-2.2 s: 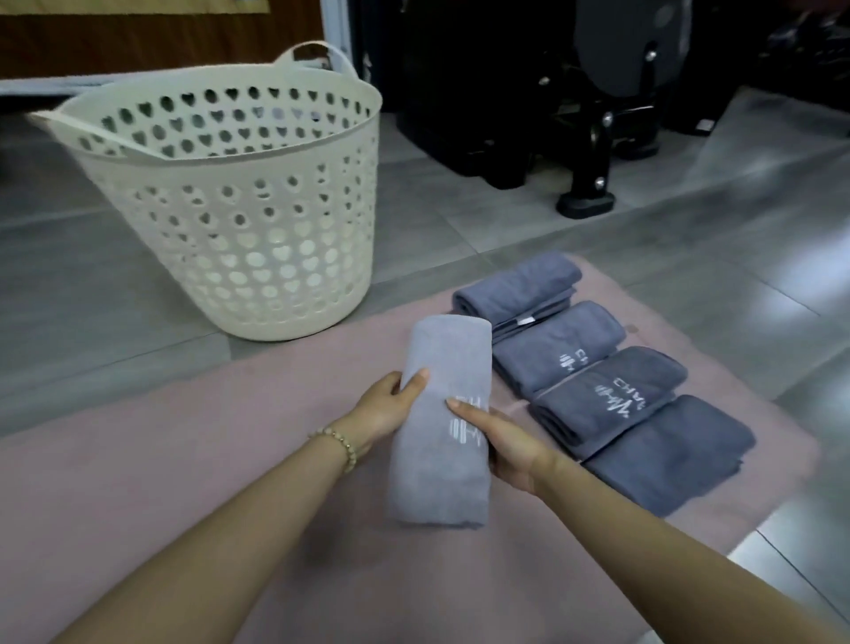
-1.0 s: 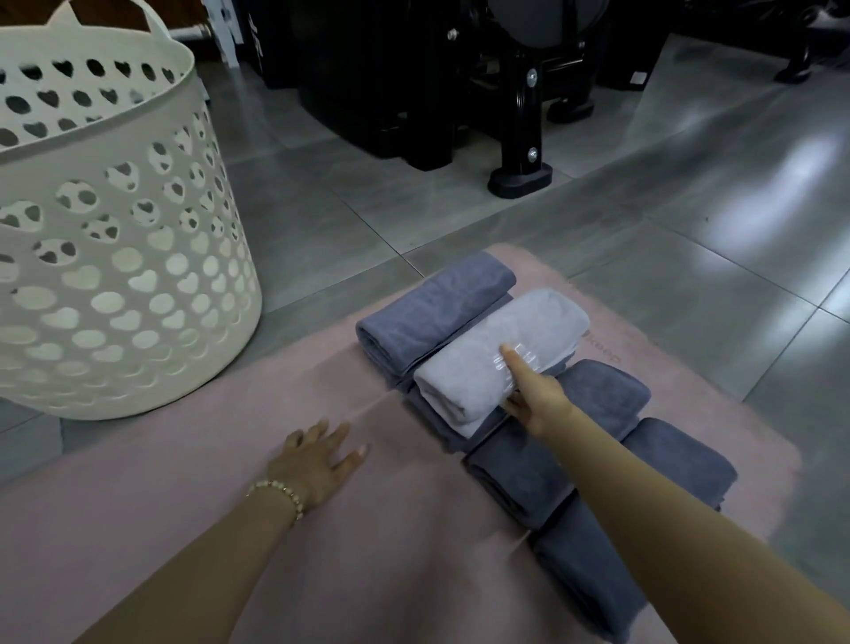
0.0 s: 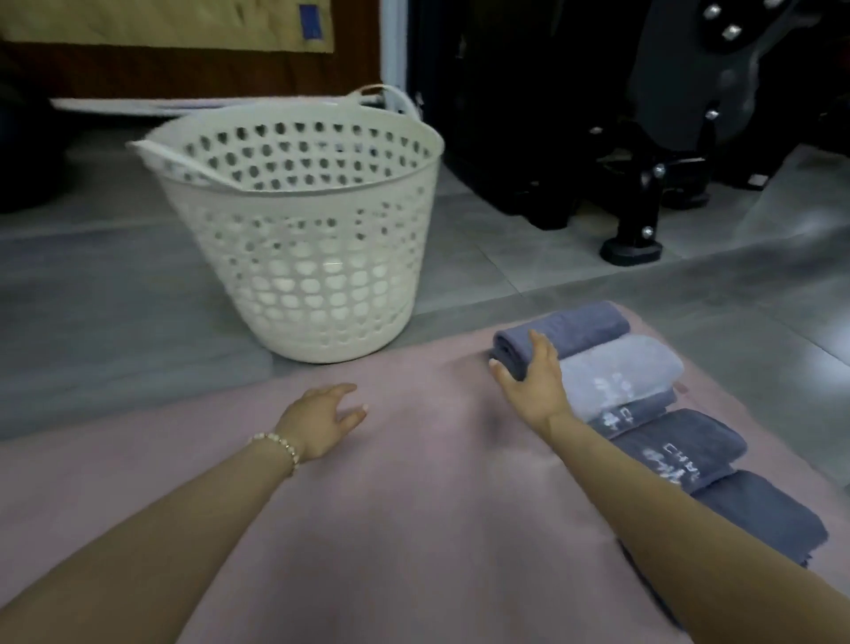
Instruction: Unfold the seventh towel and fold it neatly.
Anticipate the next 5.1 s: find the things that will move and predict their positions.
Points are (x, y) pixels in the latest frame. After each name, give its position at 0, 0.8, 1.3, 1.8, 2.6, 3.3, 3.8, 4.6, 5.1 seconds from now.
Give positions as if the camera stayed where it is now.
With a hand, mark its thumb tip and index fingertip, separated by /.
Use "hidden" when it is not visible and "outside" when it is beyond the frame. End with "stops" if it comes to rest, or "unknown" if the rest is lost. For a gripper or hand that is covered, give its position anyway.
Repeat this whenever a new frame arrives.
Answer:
dark blue-gray towel with logo: hidden outside outside outside outside (175, 610) (277, 565) (323, 522) (283, 543)
left hand: (366, 405)/(355, 380) outside outside outside outside (351, 507)/(346, 496) (436, 413)/(436, 435) (477, 462)/(464, 436) (437, 474)/(422, 452)
right hand: (491, 363)/(529, 331) outside outside outside outside (474, 507)/(467, 508) (481, 474)/(463, 493) (550, 514)/(568, 533) (533, 495)/(549, 483)

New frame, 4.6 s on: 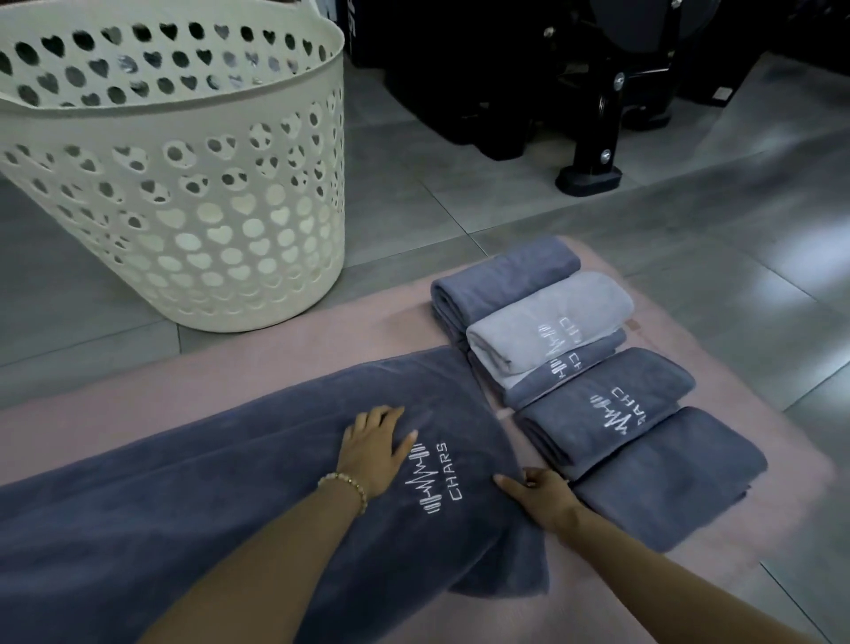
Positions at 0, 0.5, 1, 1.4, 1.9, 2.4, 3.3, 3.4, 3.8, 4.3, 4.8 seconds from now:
dark blue-gray towel with logo: (246, 511) (199, 541) (199, 541) (199, 541) (164, 548) (139, 548) (322, 513) (332, 507) (335, 510) (350, 499) (345, 497)
left hand: (414, 429)/(401, 400) (365, 450)/(353, 424) outside outside outside outside (257, 501)/(289, 490) (347, 510)/(367, 511) (298, 446)/(300, 462) (323, 385)/(309, 385) (334, 393)/(310, 388)
right hand: (493, 475)/(511, 494) (472, 461)/(492, 443) (144, 553)/(185, 516) outside outside outside (303, 420)/(251, 482) (358, 447)/(320, 501) (371, 444)/(375, 462) (426, 474)/(438, 486) (404, 435)/(412, 452)

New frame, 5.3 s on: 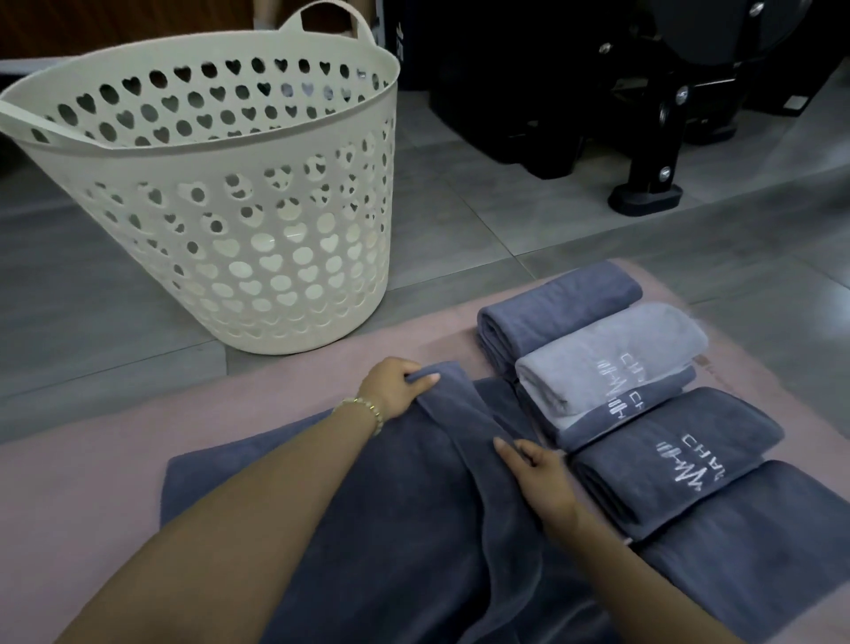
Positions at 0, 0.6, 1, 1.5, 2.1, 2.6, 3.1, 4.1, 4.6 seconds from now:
dark blue-gray towel with logo: (379, 518) (385, 517) (373, 525) (373, 535) (389, 514) (398, 503) (363, 532) (310, 582) (318, 583)
left hand: (435, 377)/(409, 393) (475, 387)/(464, 371) (494, 462)/(500, 441) (512, 514)/(508, 484) (477, 416)/(452, 386) (489, 405)/(464, 417) (425, 440)/(423, 458) (289, 457)/(298, 500) (306, 469)/(313, 484)
right hand: (494, 440)/(494, 462) (533, 457)/(533, 475) (518, 560)/(526, 573) outside (572, 588)/(599, 615) (585, 549)/(613, 589) (496, 457)/(497, 441) (321, 496)/(333, 511) (337, 498)/(355, 474)

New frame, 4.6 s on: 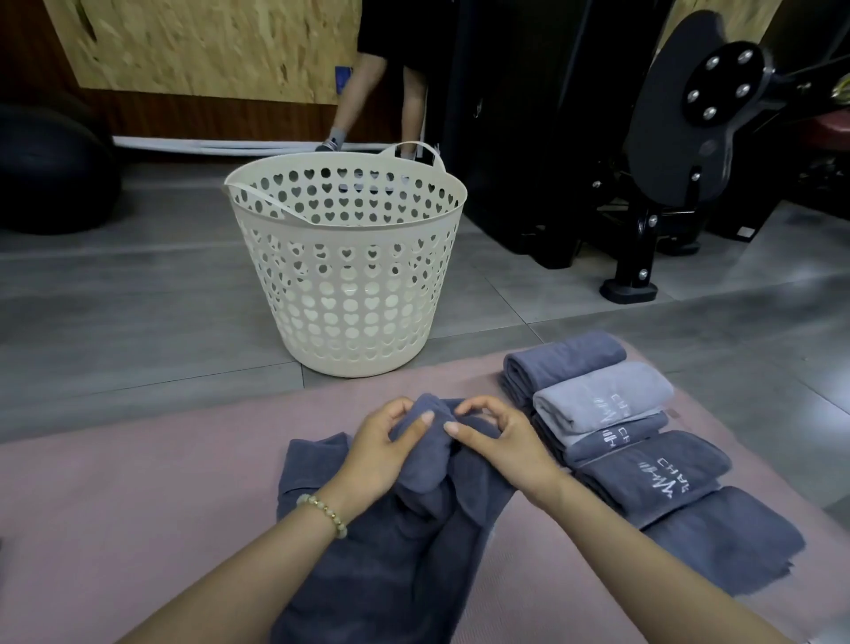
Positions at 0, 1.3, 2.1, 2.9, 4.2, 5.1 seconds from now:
dark blue-gray towel with logo: (392, 531) (284, 386) (324, 486) (332, 559) (319, 562) (322, 562)
left hand: (431, 410)/(430, 423) (40, 124)/(116, 183) (191, 376)/(198, 382) (236, 642)/(231, 642) (334, 623)/(306, 594) (320, 635)/(307, 590)
right hand: (447, 429)/(454, 420) (488, 163)/(465, 189) (422, 359)/(418, 367) (442, 605)/(462, 593) (488, 643)/outside outside

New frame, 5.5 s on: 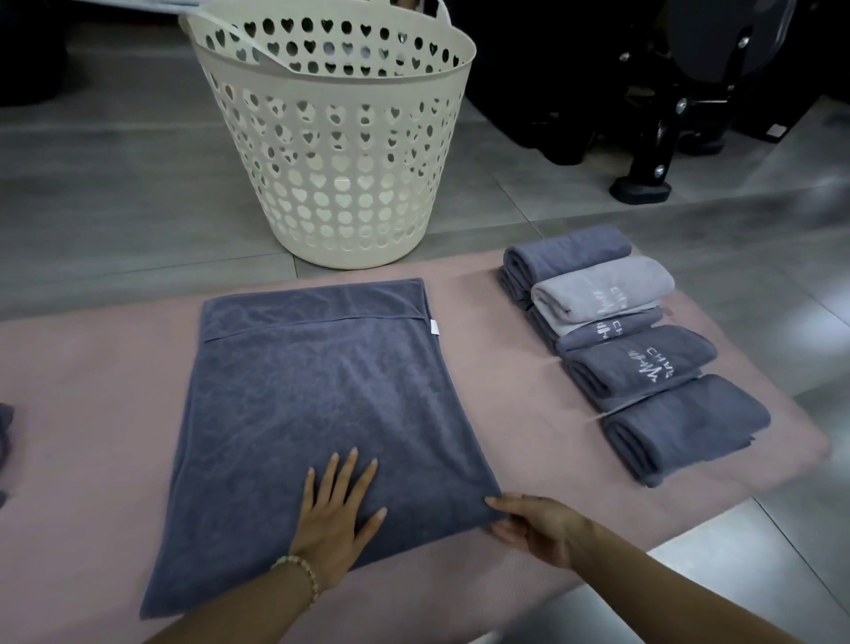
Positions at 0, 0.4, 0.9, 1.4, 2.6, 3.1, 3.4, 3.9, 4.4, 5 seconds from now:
dark blue-gray towel with logo: (323, 432) (322, 427) (325, 426) (328, 426) (330, 369) (317, 384) (321, 457) (315, 452) (317, 410) (315, 413)
left hand: (376, 499)/(366, 456) (373, 500)/(365, 457) (369, 531)/(365, 476) (313, 552)/(335, 521) (226, 398)/(199, 429) (198, 404)/(195, 413) (207, 508)/(188, 504) (189, 446)/(193, 455) (184, 348)/(187, 354) (192, 448)/(186, 472)
right hand: (481, 504)/(478, 506) (459, 480)/(470, 498) (482, 476)/(499, 479) (387, 553)/(380, 511) (425, 380)/(449, 389) (420, 386)/(426, 394) (439, 466)/(441, 462) (451, 406)/(456, 417) (432, 332)/(433, 337) (433, 409)/(446, 425)

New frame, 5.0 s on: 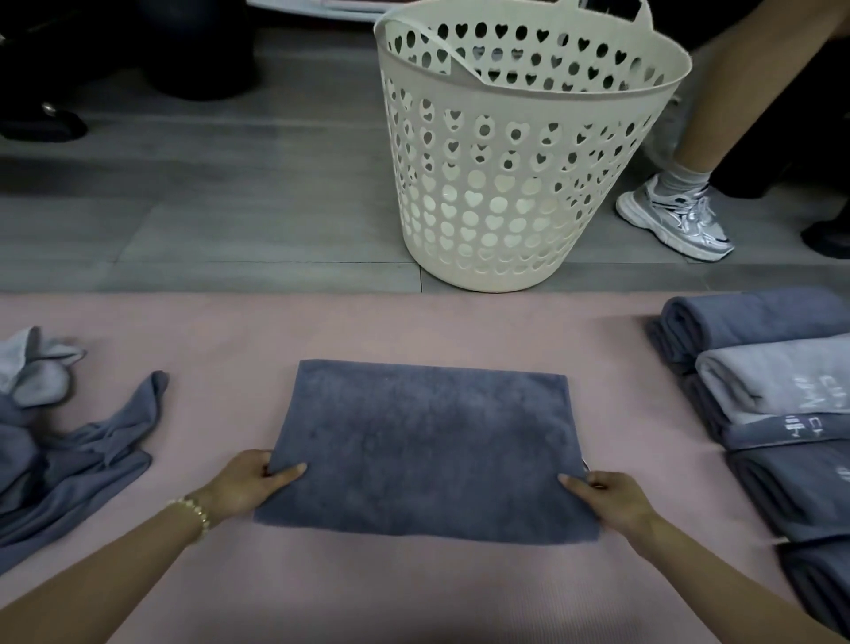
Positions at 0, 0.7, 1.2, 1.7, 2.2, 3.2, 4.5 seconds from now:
dark blue-gray towel with logo: (429, 451) (426, 455) (467, 449) (503, 450) (515, 454) (508, 487) (515, 489)
left hand: (308, 460)/(299, 484) (296, 472)/(265, 488) (413, 406)/(409, 382) (486, 442)/(457, 396) (503, 446)/(470, 401) (459, 465)/(444, 468) (479, 532)/(502, 487)
right hand: (557, 477)/(573, 502) (540, 472)/(551, 451) (491, 435)/(478, 438) (526, 430)/(525, 440) (562, 465)/(583, 480) (602, 471)/(604, 506) (534, 607)/(522, 507)

